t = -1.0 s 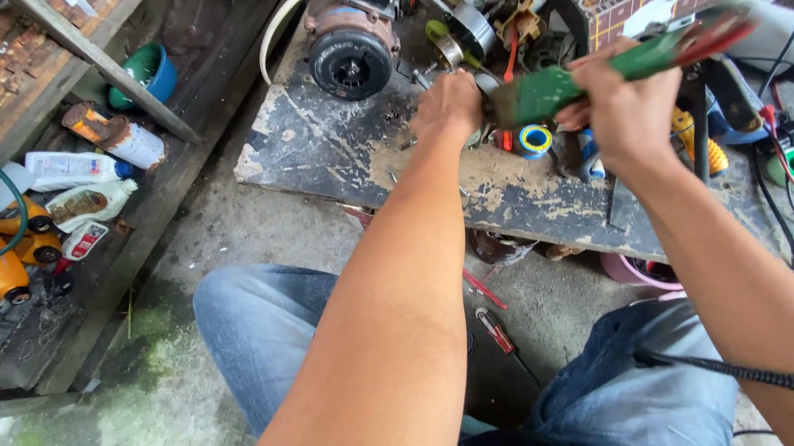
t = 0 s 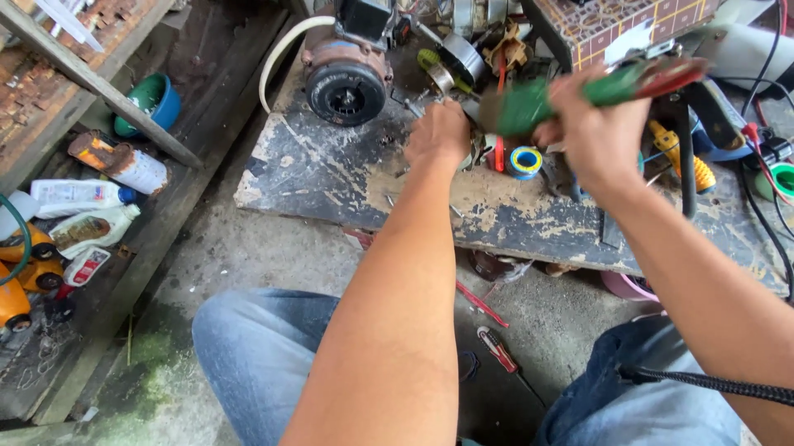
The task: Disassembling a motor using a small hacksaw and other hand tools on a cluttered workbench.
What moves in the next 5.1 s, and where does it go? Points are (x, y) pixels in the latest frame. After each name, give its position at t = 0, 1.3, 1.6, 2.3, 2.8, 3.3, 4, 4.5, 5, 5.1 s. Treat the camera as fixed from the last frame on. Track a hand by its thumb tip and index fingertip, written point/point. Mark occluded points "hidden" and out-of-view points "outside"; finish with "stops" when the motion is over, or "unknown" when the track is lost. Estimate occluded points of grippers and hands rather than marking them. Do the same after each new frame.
green and red hand tool: (593, 93) (598, 68) (599, 67) (591, 85) (585, 85) (584, 82) (599, 63) (601, 59) (592, 64) (602, 56)
left hand: (446, 109)/(458, 133) (449, 116)/(459, 137) (449, 105)/(446, 128) (445, 108)/(457, 136) (452, 116)/(458, 136) (448, 115)/(452, 132) (450, 127)/(459, 134) (449, 111)/(452, 133) stops
right hand: (563, 90)/(567, 93) (558, 73)/(558, 80) (565, 71)/(559, 79) (563, 88)/(569, 89) (557, 83)/(556, 91) (553, 79)/(554, 83) (569, 69)/(574, 72) (565, 65)/(565, 74) (565, 67)/(566, 75) (570, 56)/(578, 60)

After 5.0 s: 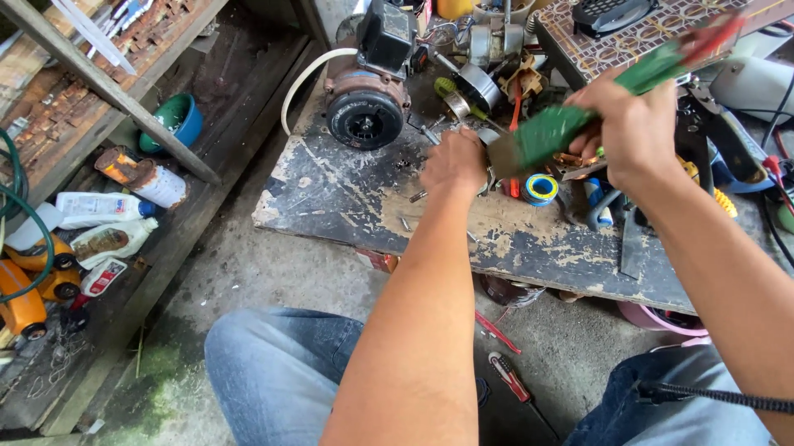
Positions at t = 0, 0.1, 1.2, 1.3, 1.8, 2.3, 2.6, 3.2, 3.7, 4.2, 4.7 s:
green and red hand tool: (610, 97) (620, 89) (604, 101) (610, 96) (602, 100) (598, 104) (599, 102) (607, 96) (581, 108) (593, 115) (594, 145)
right hand: (583, 99)/(584, 106) (588, 88)/(596, 93) (576, 94)/(578, 100) (575, 103)/(579, 107) (574, 106)/(574, 108) (575, 95)/(577, 101) (569, 103)/(567, 109) (575, 101)/(574, 106) (556, 106)/(547, 106) (550, 120)/(543, 114) (558, 133)/(559, 130)

